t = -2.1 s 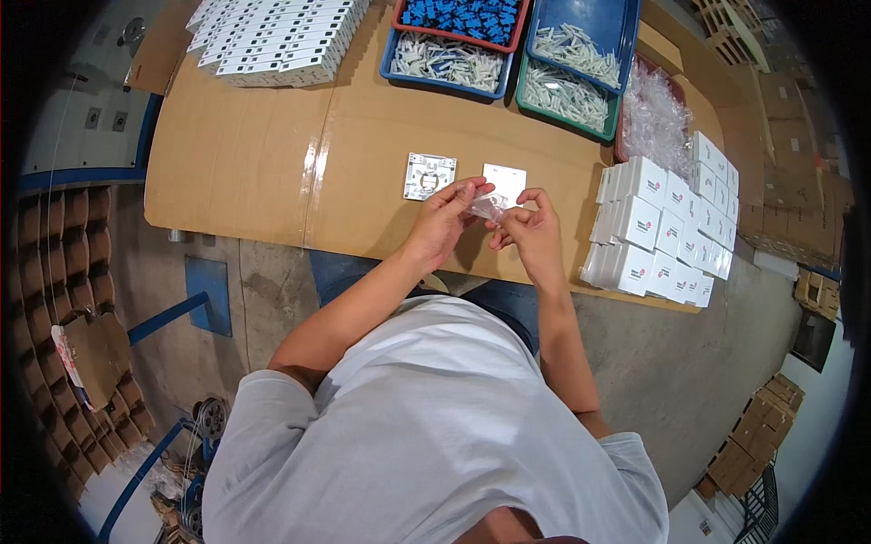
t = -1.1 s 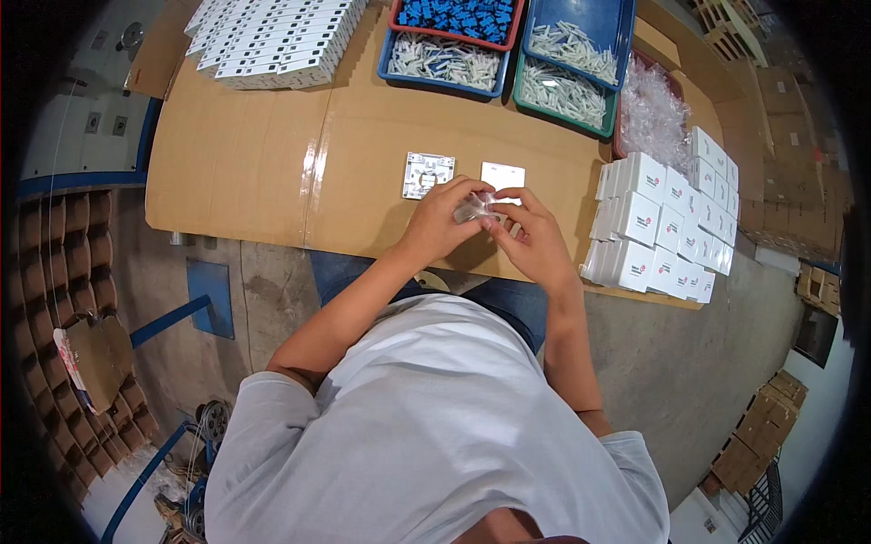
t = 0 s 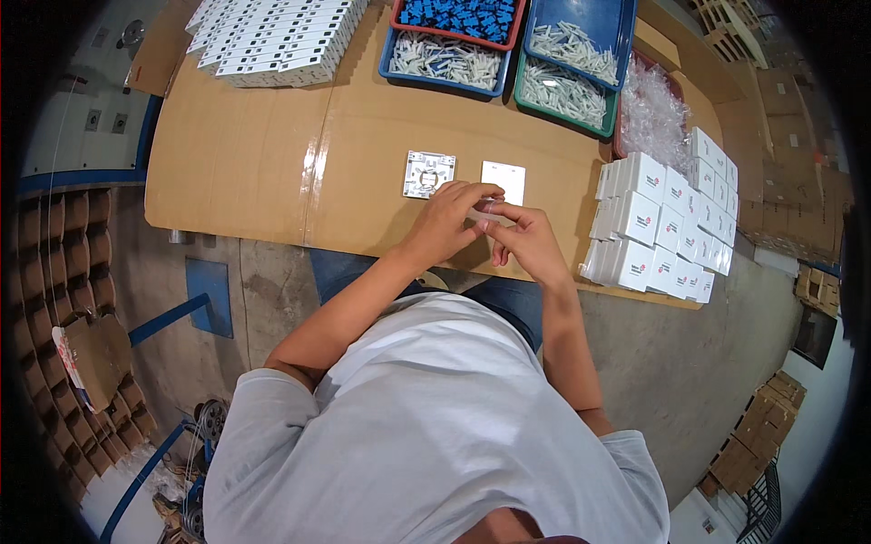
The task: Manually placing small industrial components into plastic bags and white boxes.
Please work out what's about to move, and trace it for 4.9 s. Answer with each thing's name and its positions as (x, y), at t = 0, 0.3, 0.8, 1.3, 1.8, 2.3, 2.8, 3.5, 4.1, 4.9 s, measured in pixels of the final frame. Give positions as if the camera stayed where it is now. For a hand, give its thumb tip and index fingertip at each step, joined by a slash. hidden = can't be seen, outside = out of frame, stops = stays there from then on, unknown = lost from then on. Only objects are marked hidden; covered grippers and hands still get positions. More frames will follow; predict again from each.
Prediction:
small clear plastic bag: (483, 212) (477, 216) (480, 224) (482, 218) (492, 217) (474, 223) (461, 212) (463, 208) (456, 207) (467, 181)
small thin fastener: hidden hidden hidden hidden hidden hidden hidden hidden (571, 41) (491, 153)
left hand: (482, 224)/(496, 192) (483, 228)/(495, 194) (485, 230)/(498, 200) (490, 232)/(496, 202) (494, 236)/(499, 196) (476, 236)/(482, 208) (468, 224)/(470, 195) (468, 221)/(472, 193) (465, 214)/(465, 184) (458, 152)/(497, 167)
right hand: (483, 224)/(478, 211) (480, 231)/(477, 215) (488, 227)/(479, 217) (496, 227)/(494, 211) (541, 199)/(536, 188) (576, 114)/(576, 108) (570, 66)/(559, 59) (555, 72)/(551, 62) (573, 42)/(570, 39) (500, 148)/(495, 145)

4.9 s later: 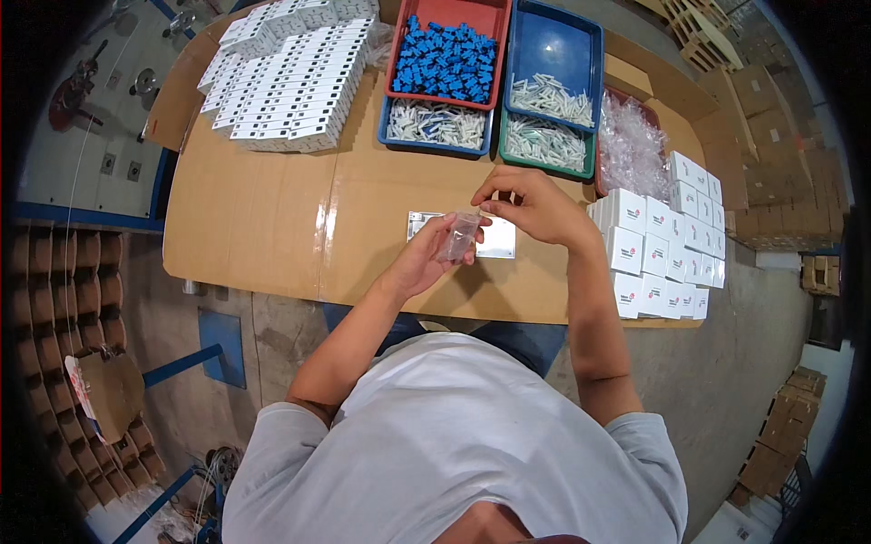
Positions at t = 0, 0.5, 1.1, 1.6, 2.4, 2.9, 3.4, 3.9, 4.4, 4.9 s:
small clear plastic bag: (460, 237) (445, 223) (443, 202) (442, 202) (432, 248) (425, 242) (418, 225) (430, 223) (419, 220) (426, 222)
white plastic wall plug: hidden hidden hidden hidden hidden hidden (557, 148) (451, 193) (427, 236) hidden
left hand: (450, 212)/(485, 221) (431, 194)/(478, 205) (414, 180)/(469, 174) (412, 178)/(463, 176) (419, 228)/(452, 233) (413, 220)/(447, 224) (399, 204)/(447, 207) (416, 202)/(457, 208) (394, 197)/(440, 201) (406, 205)/(447, 203)
right hand: (485, 205)/(481, 203) (500, 188)/(494, 179) (457, 235)/(459, 228) (464, 235)/(463, 232) (534, 161)/(531, 156) (535, 161)/(535, 158) (554, 147)/(553, 143) (463, 190)/(462, 183) (455, 203)/(448, 199) (487, 194)/(482, 193)

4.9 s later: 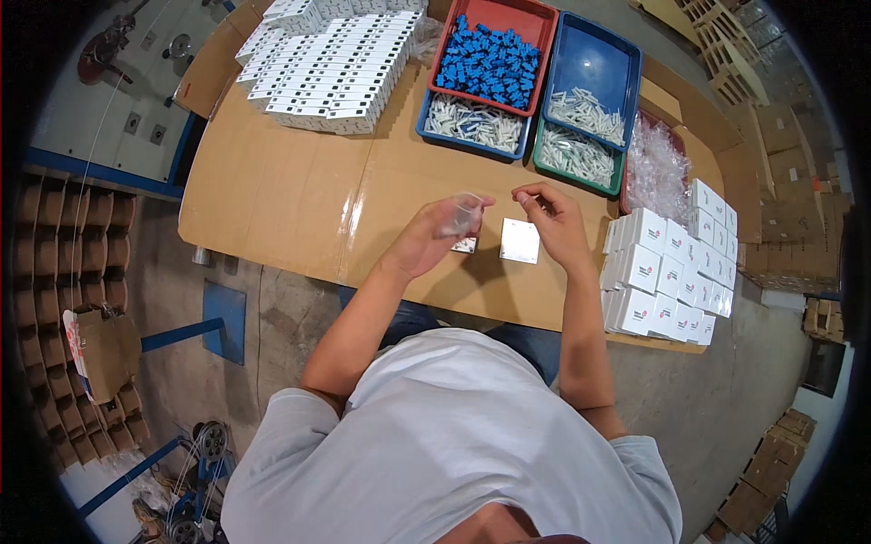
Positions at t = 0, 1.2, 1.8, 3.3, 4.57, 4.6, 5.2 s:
small clear plastic bag: (461, 216) (456, 253) (450, 250) (450, 214) (447, 236) stops
white plastic wall plug: hidden hidden (484, 120) (466, 188) hidden hidden hidden
left hand: (445, 197)/(483, 200) (454, 249)/(470, 248) (451, 244)/(467, 243) (431, 195)/(467, 193) (429, 210)/(463, 222) (431, 213)/(464, 224) (433, 207)/(465, 214)
right hand: (521, 197)/(516, 196) (488, 136)/(482, 134) (493, 132)/(489, 127) (471, 179)/(472, 171) (610, 148)/(612, 144) (617, 146)/(619, 141) (606, 130)/(609, 128)

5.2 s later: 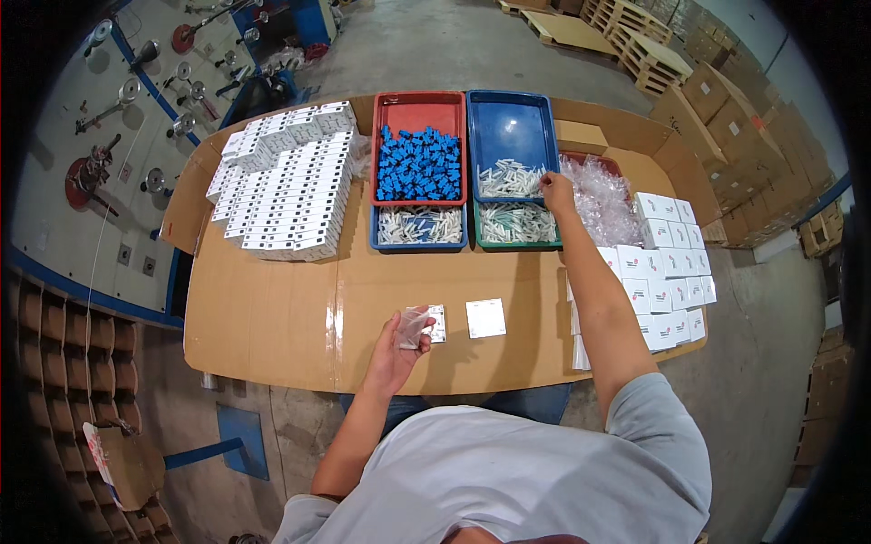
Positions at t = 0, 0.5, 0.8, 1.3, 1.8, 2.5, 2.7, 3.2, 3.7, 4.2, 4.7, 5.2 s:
small clear plastic bag: (411, 329) (402, 321) (405, 313) (416, 317) (407, 307) (411, 335) (416, 325) (398, 314) (420, 312) (418, 321) (429, 310) (432, 307)
white plastic wall plug: hidden (545, 179) (514, 177) (417, 297) (398, 306) hidden hidden hidden hidden hidden hidden hidden
white plastic wall plug: hidden hidden hidden hidden hidden hidden hidden (509, 210) (428, 292) hidden hidden hidden
left hand: (394, 312)/(424, 311) (380, 304)/(414, 301) (381, 297)/(414, 294) (398, 300)/(428, 298) (385, 293)/(417, 282) (395, 321)/(420, 318) (396, 310)/(423, 308) (372, 301)/(403, 292) (399, 296)/(433, 292) (402, 300)/(432, 297) (424, 306)/(439, 303) (421, 306)/(427, 298)
right hand: (539, 184)/(542, 182) (542, 176)/(548, 179) (515, 181)/(513, 176) (425, 294)/(421, 289) (440, 274)/(437, 271) (520, 230)/(521, 224) (497, 235)/(500, 229) (506, 215)/(505, 205) (439, 288)/(437, 282) (431, 321)/(424, 314) (448, 310)/(443, 301) (453, 303)/(448, 293)

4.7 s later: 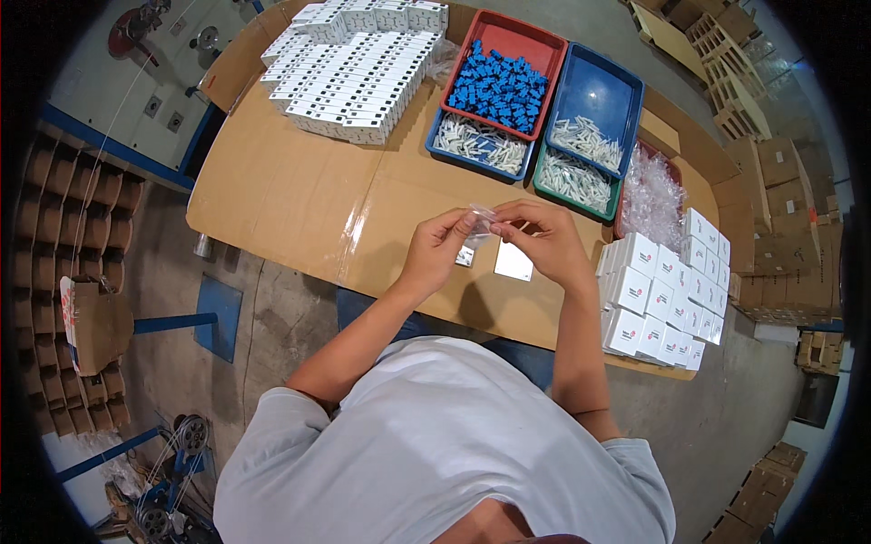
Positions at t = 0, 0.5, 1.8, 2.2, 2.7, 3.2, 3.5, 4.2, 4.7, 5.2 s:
small clear plastic bag: (478, 224) (482, 223) (483, 231) (485, 231) (484, 232) (483, 237) (486, 238) (483, 245) (454, 302) (454, 246)
left hand: (475, 218)/(488, 222) (472, 217)/(478, 212) (475, 220)/(484, 217) (476, 222)/(484, 219) (474, 223)/(477, 216) (476, 226)/(476, 223) (481, 228)/(482, 225) (479, 229)/(479, 218) (445, 299)/(449, 296) (444, 248)/(447, 241)
right hand: (498, 231)/(495, 220) (506, 226)/(503, 215) (499, 230)/(500, 225) (498, 226)/(500, 216) (496, 228)/(495, 224) (491, 231)/(491, 228) (493, 231)/(492, 228) (493, 237)/(488, 231) (470, 311)/(469, 306) (467, 250)/(465, 244)

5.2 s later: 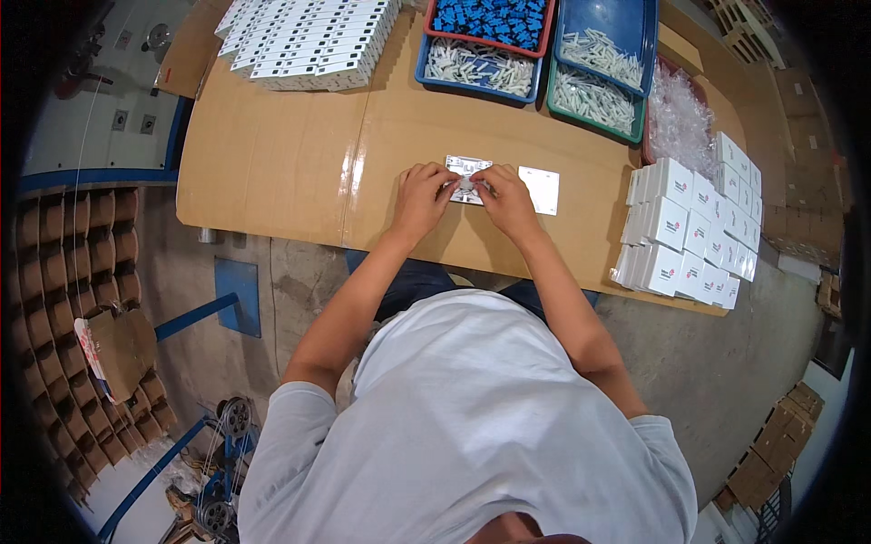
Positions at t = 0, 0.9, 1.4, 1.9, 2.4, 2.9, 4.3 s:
left hand: (455, 188)/(457, 179) (460, 205)/(462, 189) (458, 209)/(465, 197) (464, 216)/(469, 198) (466, 214)/(472, 192) (471, 214)/(454, 159) (476, 216)/(454, 166)
right hand: (480, 187)/(477, 180) (483, 198)/(477, 191) (485, 193)/(482, 191) (491, 204)/(489, 201) (490, 201)/(489, 202) (495, 197)/(493, 194) outside

